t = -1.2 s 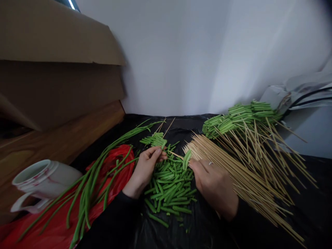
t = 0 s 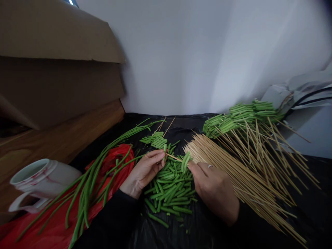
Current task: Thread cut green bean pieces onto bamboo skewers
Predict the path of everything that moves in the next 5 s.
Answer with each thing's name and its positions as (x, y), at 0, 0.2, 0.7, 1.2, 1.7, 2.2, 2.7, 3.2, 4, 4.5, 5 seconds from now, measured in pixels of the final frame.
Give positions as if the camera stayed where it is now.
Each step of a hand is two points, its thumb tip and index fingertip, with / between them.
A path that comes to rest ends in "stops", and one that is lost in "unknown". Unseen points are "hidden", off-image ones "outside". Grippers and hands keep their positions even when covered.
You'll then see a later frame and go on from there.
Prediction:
bamboo skewer with green bean pieces: (187, 163) (187, 163) (187, 163) (187, 164) (186, 165) (192, 156) (192, 156) (191, 158) (187, 162) stops
cut green bean piece: (165, 150) (167, 151) (168, 151) (170, 152) (178, 160) (186, 152) (185, 152) (183, 154) (180, 158) stops
left hand: (166, 155)/(164, 152) (168, 156)/(165, 154) (169, 157)/(167, 155) (171, 158)/(169, 157) (178, 163)/(176, 163) (161, 147)/(162, 147) (169, 168)/(164, 167) (163, 151)/(161, 152) (164, 153)/(165, 148) (165, 154)/(164, 151) (165, 153)/(167, 150)
right hand: (195, 171)/(188, 164) (194, 171)/(188, 165) (194, 172)/(188, 165) (194, 172)/(187, 166) (192, 174)/(186, 168) (201, 165)/(195, 160) (200, 165)/(195, 161) (198, 166)/(192, 163) (196, 170)/(189, 164) stops

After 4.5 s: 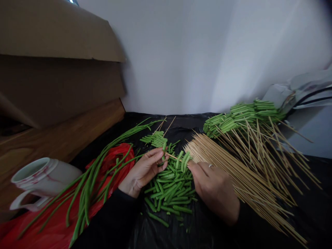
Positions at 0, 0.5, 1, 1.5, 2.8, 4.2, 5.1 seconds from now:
bamboo skewer with green bean pieces: (187, 162) (187, 162) (187, 163) (187, 163) (186, 165) (196, 154) (193, 155)
cut green bean piece: (164, 150) (167, 150) (168, 150) (169, 151) (178, 162) (187, 148) (184, 150)
left hand: (165, 153)/(164, 150) (165, 153)/(167, 150) (166, 155)/(166, 151) (167, 157)/(168, 152) (168, 157)/(171, 154) (158, 153)/(159, 152) (167, 152)/(166, 151)
right hand: (195, 171)/(188, 164) (196, 170)/(188, 164) (195, 171)/(188, 164) (195, 172)/(188, 166) (196, 174)/(187, 170) (201, 161)/(201, 165) (202, 164)/(195, 160)

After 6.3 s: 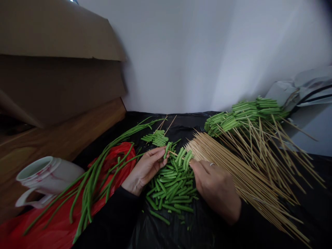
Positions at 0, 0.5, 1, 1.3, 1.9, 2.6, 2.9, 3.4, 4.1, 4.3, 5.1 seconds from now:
bamboo skewer with green bean pieces: (188, 160) (188, 163) (187, 163) (186, 164) (196, 152) (194, 153) (194, 153) (189, 160) (187, 162) stops
cut green bean piece: (167, 151) (169, 152) (170, 155) (175, 159) (184, 146) (182, 148) (182, 148) (176, 155) stops
left hand: (166, 151)/(168, 149) (169, 155)/(169, 153) (171, 157)/(172, 158) (175, 160)/(175, 159) (172, 168)/(170, 167) (173, 166)/(177, 165) (169, 154)/(168, 146) (165, 151)/(167, 149) (166, 152)/(168, 150) (166, 152)/(168, 150) (170, 154)/(170, 153)
right hand: (196, 169)/(190, 164) (196, 171)/(189, 165) (196, 172)/(189, 168) (196, 174)/(187, 168) (205, 160)/(199, 159) (204, 162)/(197, 158) (204, 163)/(197, 159) (197, 168)/(191, 165) (195, 169)/(189, 165) stops

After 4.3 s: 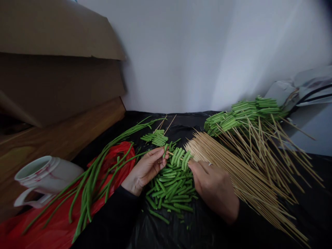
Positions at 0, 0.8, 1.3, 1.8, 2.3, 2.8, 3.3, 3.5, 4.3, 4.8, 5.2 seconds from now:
bamboo skewer with green bean pieces: (187, 161) (187, 162) (187, 163) (187, 163) (187, 162) (193, 155) (192, 155) (194, 153) (186, 161) (192, 155) (197, 150)
cut green bean piece: (165, 151) (169, 150) (171, 152) (172, 155) (173, 155) (179, 148) (178, 148) (181, 146) (171, 156) hidden hidden
cut green bean piece: hidden hidden hidden hidden hidden hidden hidden (171, 168) (163, 151) (157, 149) hidden
left hand: (166, 151)/(168, 150) (170, 154)/(169, 153) (171, 154)/(171, 155) (173, 155)/(172, 156) (173, 155)/(172, 155) (176, 162)/(175, 162) (171, 177)/(173, 174) (171, 170)/(171, 170) (163, 150)/(165, 147) (159, 147)/(159, 149) (158, 150)/(160, 149)
right hand: (194, 168)/(188, 164) (195, 170)/(188, 166) (195, 170)/(189, 169) (195, 171)/(189, 170) (194, 169)/(188, 165) (201, 164)/(196, 163) (202, 164)/(196, 164) (202, 162)/(197, 160) (195, 169)/(188, 167) (201, 164)/(194, 163) (204, 159)/(200, 157)

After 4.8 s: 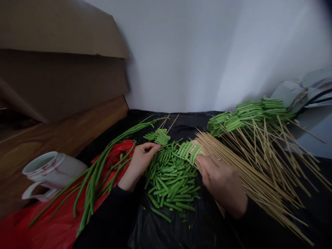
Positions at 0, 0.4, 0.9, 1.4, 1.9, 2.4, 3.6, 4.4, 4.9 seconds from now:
bamboo skewer with green bean pieces: (195, 155) (201, 150) (200, 150) (199, 152) (191, 159) (191, 160) stops
cut green bean piece: hidden hidden hidden (156, 162) (170, 146) (171, 148) (170, 150) (173, 152) (172, 153)
left hand: (163, 146)/(162, 147) (161, 149)/(163, 148) (157, 170)/(147, 170) (156, 167)/(160, 162) (168, 152)/(170, 147) (170, 152)/(170, 149) (170, 152)/(170, 153) (173, 155)/(172, 157) (173, 155)/(171, 155)
right hand: (205, 164)/(198, 162) (208, 158)/(204, 157) (209, 158)/(204, 160) (207, 159)/(203, 162) (201, 167)/(193, 164) (198, 168)/(191, 165) (198, 170)/(191, 168) stops

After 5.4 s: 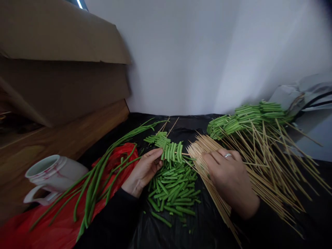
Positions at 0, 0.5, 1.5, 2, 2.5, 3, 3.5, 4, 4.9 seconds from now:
bamboo skewer with green bean pieces: (183, 154) (196, 139) (168, 134) (160, 133) stops
cut green bean piece: (163, 151) (180, 136) hidden hidden hidden hidden hidden hidden hidden
pile of bare bamboo skewers: (239, 176) (239, 176) (239, 176) (239, 176) (239, 176) (239, 176) (239, 176) (228, 175) (227, 167)
left hand: (164, 151)/(163, 151) (176, 162)/(177, 163) (174, 162)/(175, 166) (150, 151)/(151, 149) (140, 145)/(142, 143) (155, 148)/(155, 146) (158, 150)/(159, 150) stops
right hand: (207, 162)/(205, 163) (226, 148)/(221, 152) unknown

